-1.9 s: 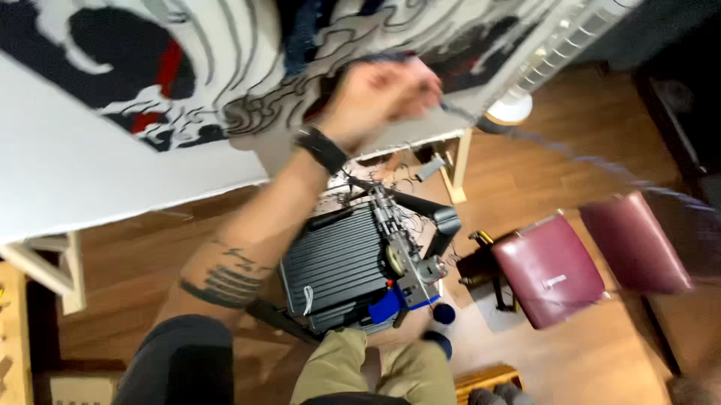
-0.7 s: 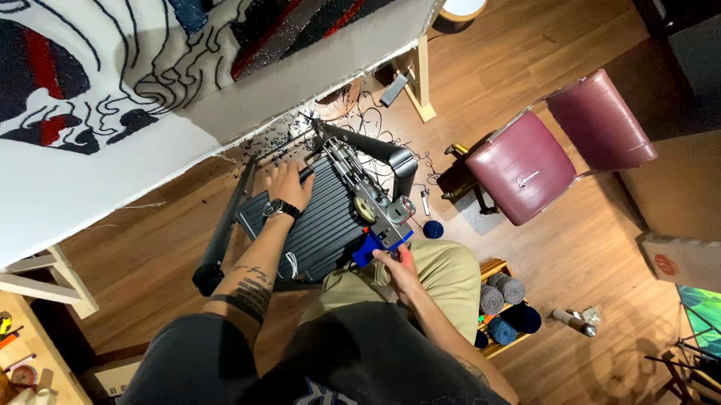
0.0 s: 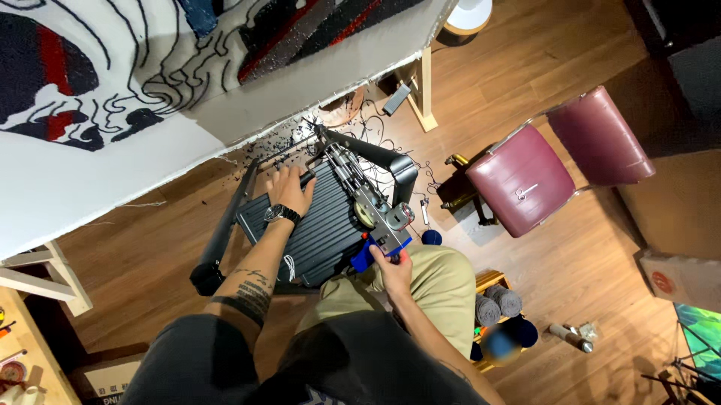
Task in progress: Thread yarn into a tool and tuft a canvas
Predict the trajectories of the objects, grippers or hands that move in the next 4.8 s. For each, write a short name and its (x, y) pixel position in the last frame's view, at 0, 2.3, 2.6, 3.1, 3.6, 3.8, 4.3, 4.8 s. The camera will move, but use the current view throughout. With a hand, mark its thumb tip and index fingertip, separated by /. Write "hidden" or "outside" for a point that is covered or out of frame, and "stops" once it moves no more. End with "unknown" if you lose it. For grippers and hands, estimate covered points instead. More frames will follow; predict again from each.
right hand: (365, 247)/(379, 253) outside outside unknown

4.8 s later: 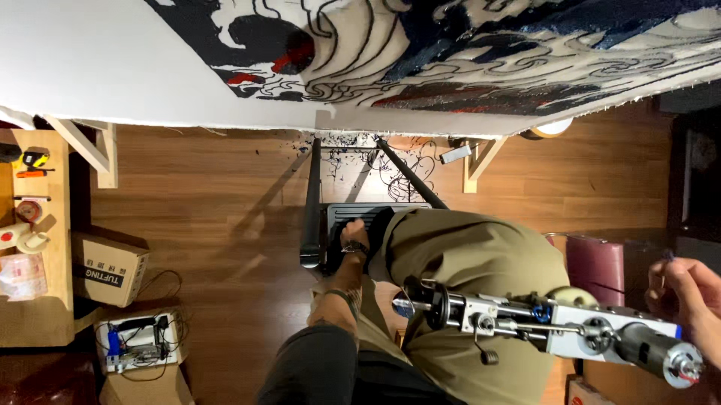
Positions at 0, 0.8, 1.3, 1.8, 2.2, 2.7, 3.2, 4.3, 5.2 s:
dark blue yarn strand: (669, 256) (554, 172) (576, 182) (592, 181) (582, 183) (522, 194) (533, 216) (535, 231) (517, 241)
left hand: (362, 227)/(361, 226) (532, 165)/(542, 126) (595, 217)/(605, 187) (552, 179)/(526, 205) (526, 207)/(529, 192) (530, 248)/(525, 192) (521, 231)/(520, 212) (545, 244)/(515, 236) (511, 247)/(507, 258)
right hand: (673, 263)/(658, 270) (572, 183)/(559, 182) (581, 193)/(564, 180) (633, 199)/(613, 187) (620, 205)/(602, 192) (539, 201)/(534, 191) (555, 229)/(548, 214) (542, 236)/(529, 223) (523, 242)/(517, 235)

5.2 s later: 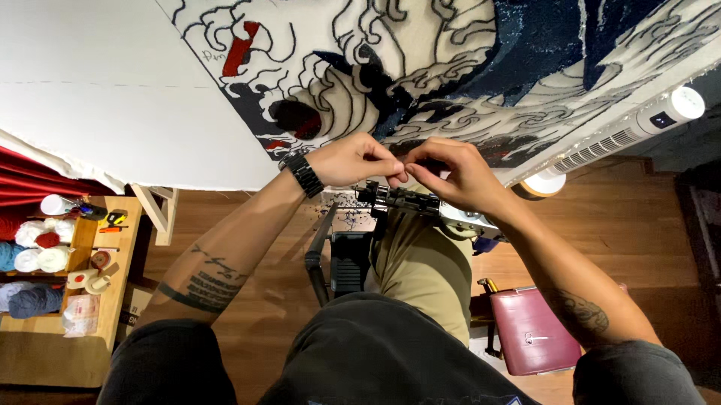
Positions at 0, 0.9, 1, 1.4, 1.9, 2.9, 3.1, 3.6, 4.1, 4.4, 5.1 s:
dark blue yarn strand: (406, 169) (405, 196) (405, 197) (401, 197) (396, 194) (396, 194) (395, 193) (387, 189) (387, 146) (397, 169) (373, 169)
left hand: (401, 170)/(406, 183) (384, 202)/(378, 187) (384, 205)/(377, 188) (383, 211)/(379, 191) (387, 203)/(384, 187) (387, 202)/(392, 189) (386, 199)/(390, 187) (379, 187)/(383, 185) (331, 194)/(340, 195) (342, 193)/(348, 191) (352, 192)/(356, 187)
right hand: (407, 167)/(405, 166) (408, 198)/(407, 196) (407, 199)/(407, 198) (404, 200)/(404, 199) (402, 197)/(394, 186) (401, 198)/(400, 190) (401, 195)/(398, 186) (389, 200)/(387, 180) (376, 116)/(372, 113) (379, 143)/(377, 140) (377, 175)/(372, 166)

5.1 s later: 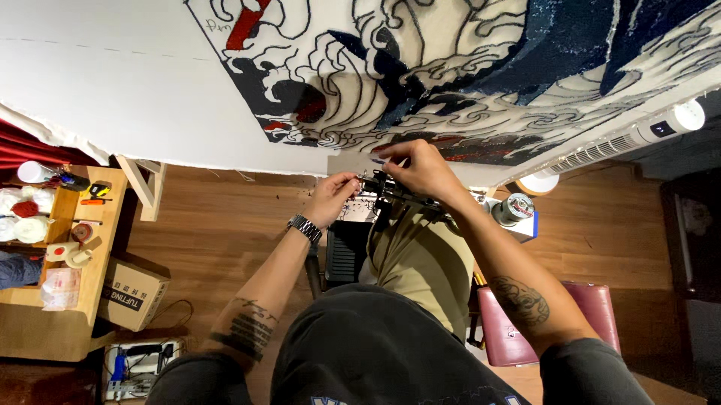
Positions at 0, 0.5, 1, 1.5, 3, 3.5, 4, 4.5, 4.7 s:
dark blue yarn strand: (380, 161) (364, 173) (371, 168) (373, 162) (370, 174) (364, 181) (364, 181) (365, 188) (370, 193)
thin wire yarn threader with white loop: (356, 180) (355, 178) (359, 174) (358, 171) hidden hidden (355, 187) (355, 211) hidden
left hand: (354, 182)/(359, 177) (357, 183)/(357, 168) (367, 172)/(368, 164) (369, 169)/(367, 165) (371, 181)/(373, 180) (362, 212)/(360, 207) (358, 187)/(360, 176) (353, 220)/(352, 218) (347, 237)/(346, 241)
right hand: (384, 168)/(379, 158) (367, 176)/(367, 176) (376, 170)/(374, 171) (374, 173)/(366, 158) (376, 176)/(373, 173) (373, 182)/(367, 178) (375, 182)/(371, 179) (376, 191)/(373, 185) (378, 192)/(375, 187)

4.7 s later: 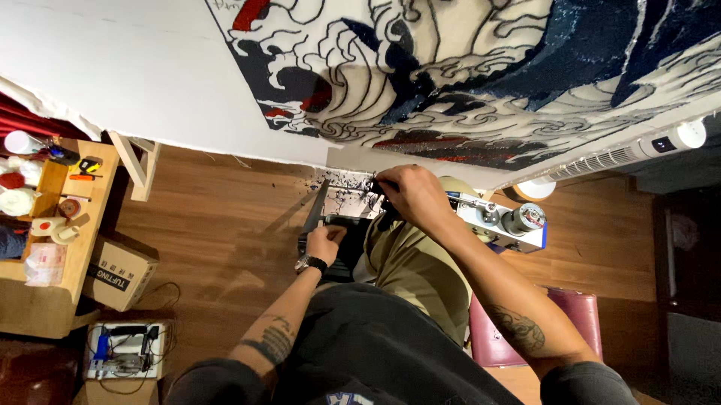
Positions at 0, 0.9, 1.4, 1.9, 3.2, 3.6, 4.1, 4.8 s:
silver and blue tufting gun: (475, 211) (475, 211) (468, 209) (520, 179) hidden hidden hidden hidden
dark blue yarn strand: (374, 187) hidden hidden hidden hidden outside outside (619, 125)
left hand: (345, 230)/(344, 233) (370, 213)/(363, 173) (391, 215)/(391, 217) (405, 193)/(402, 210) (577, 36)/(556, 56) outside outside outside
right hand: (382, 187)/(379, 181) (515, 158)/(509, 151) (485, 252)/(499, 226) (548, 230)/(543, 223) outside (713, 16)/(704, 25) outside outside

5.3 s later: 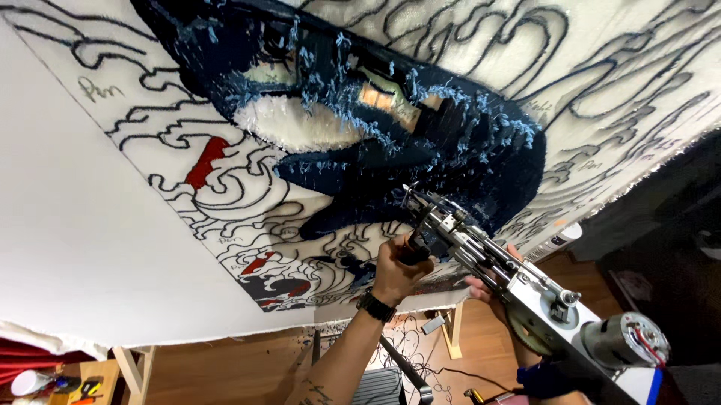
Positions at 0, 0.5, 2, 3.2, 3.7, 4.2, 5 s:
silver and blue tufting gun: (524, 287) (520, 248) (532, 216) (496, 220) (491, 200) (507, 209) (520, 228)
dark blue yarn strand: (453, 207) (430, 291) (424, 289) (431, 283) (417, 288) (423, 274) (429, 285)
left hand: (432, 262)/(418, 257) (427, 239)/(402, 240) (460, 191)/(430, 200) (434, 196)/(425, 184) (442, 181)/(419, 182) (447, 185)/(424, 191) (454, 199)/(431, 207)
right hand: (517, 253)/(488, 253) (541, 330)/(543, 329) (521, 274)/(512, 263) (516, 288)/(522, 272) (498, 269)/(508, 259) (496, 267)/(485, 259) (509, 288)/(499, 279)

